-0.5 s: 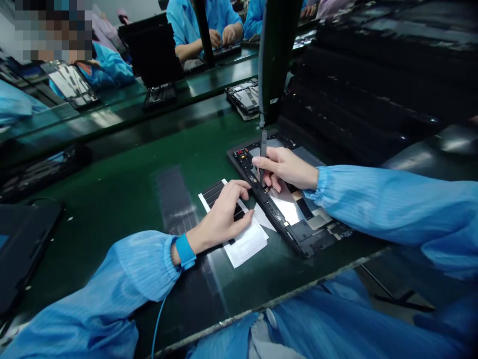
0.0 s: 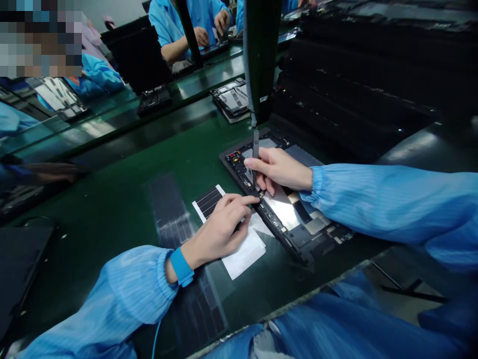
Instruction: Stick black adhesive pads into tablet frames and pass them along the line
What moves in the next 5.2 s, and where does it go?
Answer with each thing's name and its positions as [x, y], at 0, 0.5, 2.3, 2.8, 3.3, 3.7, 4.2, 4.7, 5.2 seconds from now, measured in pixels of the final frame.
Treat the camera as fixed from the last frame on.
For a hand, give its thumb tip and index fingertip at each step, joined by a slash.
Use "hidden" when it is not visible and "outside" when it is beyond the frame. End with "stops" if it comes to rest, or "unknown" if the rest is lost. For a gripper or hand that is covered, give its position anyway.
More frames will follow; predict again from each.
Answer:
black tablet frame: [285, 197] [285, 197] hidden [70, 181] stops
black tablet frame: [233, 100] [233, 100] [233, 100] [233, 100] [199, 115] [252, 155] [271, 196] stops
black tweezers: [255, 158] [255, 156] hidden [242, 131] [269, 132] [304, 133] [327, 191] [245, 237] [271, 166]

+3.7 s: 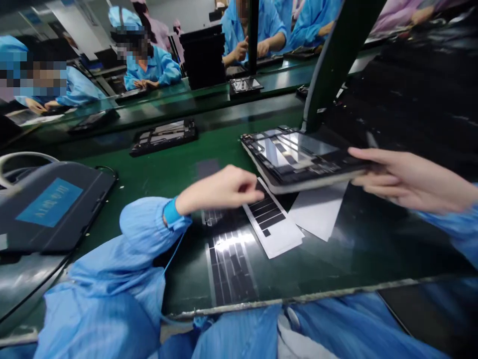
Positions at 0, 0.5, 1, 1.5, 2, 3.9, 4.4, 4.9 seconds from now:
black tablet frame: [302, 157] [323, 194] stops
black tweezers: [371, 143] [400, 190] [297, 219] [336, 164] [332, 172] [266, 197] [292, 161] [293, 160]
left hand: [263, 194]/[242, 198] [269, 227]/[257, 211] [265, 230]/[260, 211] [285, 203]/[273, 202] [284, 202]/[287, 194] [234, 241]/[237, 218] [285, 213]/[286, 205] [283, 216]/[292, 214]
right hand: [346, 155]/[371, 169] [366, 177]/[352, 209] [277, 232]/[277, 231] [307, 169]/[319, 177] [302, 180]/[316, 184] [247, 212]/[252, 214] [283, 165]/[292, 173] [283, 161]/[293, 169]

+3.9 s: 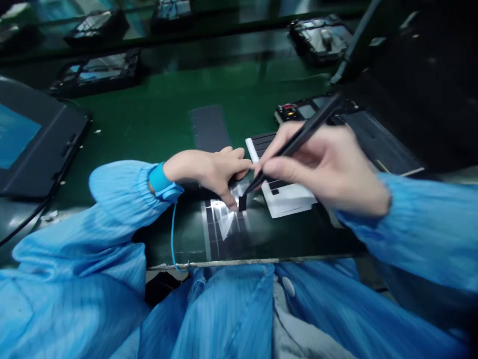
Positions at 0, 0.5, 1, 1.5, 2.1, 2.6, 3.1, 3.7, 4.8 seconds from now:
black tablet frame: [347, 145] [347, 145] [347, 145] [347, 145] [347, 145] [362, 161] [374, 132] hidden [129, 47]
black tablet frame: [321, 40] [321, 40] [321, 40] [321, 40] [321, 40] [321, 40] [321, 40] [321, 40] [279, 43]
black tweezers: [293, 145] [321, 109] [324, 108] [325, 105] [328, 103] [364, 72] [378, 76] [325, 112] hidden
left hand: [233, 201]/[238, 177] [297, 176]/[303, 165] [293, 178]/[307, 175] [293, 177]/[306, 174] [302, 181]/[308, 186] [326, 173]/[311, 177] [364, 64]/[330, 99] unknown
right hand: [260, 165]/[266, 168] [307, 115]/[316, 126] [309, 109]/[320, 121] [307, 112]/[326, 121] [313, 105]/[321, 114] [343, 85]/[352, 108] [364, 95]/[367, 111] [319, 117]/[327, 123] [308, 45]/[300, 58]

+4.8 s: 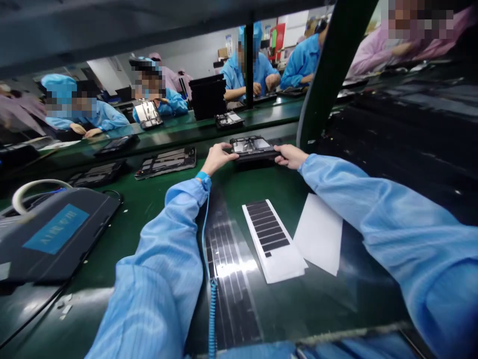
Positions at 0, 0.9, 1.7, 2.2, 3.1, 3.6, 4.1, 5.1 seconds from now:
black tablet frame: [254, 149] [313, 219] stops
black tweezers: hidden [406, 223] [320, 203] [316, 199] [300, 257] [263, 269] [273, 242] [278, 180]
left hand: [239, 156]/[233, 148] [271, 250]/[273, 241] [273, 248]/[274, 242] [274, 222]/[278, 214] [264, 226]/[274, 227] [245, 280]/[242, 261] [232, 301]/[245, 260] [275, 227]/[274, 226]
right hand: [273, 146]/[271, 151] [338, 217]/[337, 243] [290, 214]/[302, 219] [290, 202]/[304, 210] [263, 273]/[267, 268] [243, 295]/[248, 295] [252, 258]/[260, 262] [268, 184]/[276, 191]

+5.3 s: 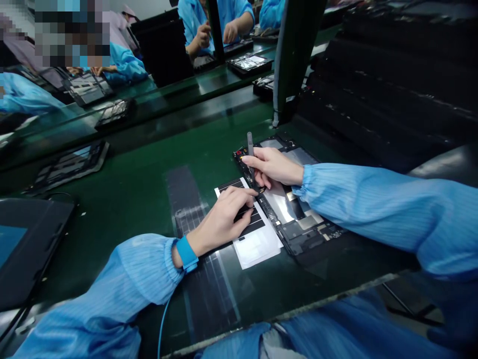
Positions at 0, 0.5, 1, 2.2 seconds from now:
left hand: [249, 210]/[251, 213] [249, 210]/[256, 210] [249, 217]/[254, 218] [256, 226]/[254, 225]

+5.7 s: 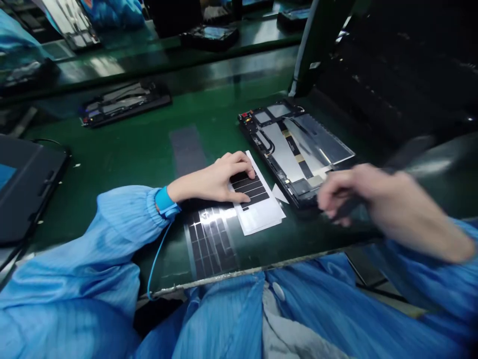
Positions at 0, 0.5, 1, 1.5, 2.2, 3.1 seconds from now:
black tweezers: hidden [272, 189] [312, 123] [302, 124] [247, 218] [283, 156]
left hand: [250, 201]/[254, 182] [249, 204]/[255, 182] [259, 163]/[259, 157] [251, 163]/[252, 157] [230, 192]/[235, 187] [225, 225]/[221, 210]

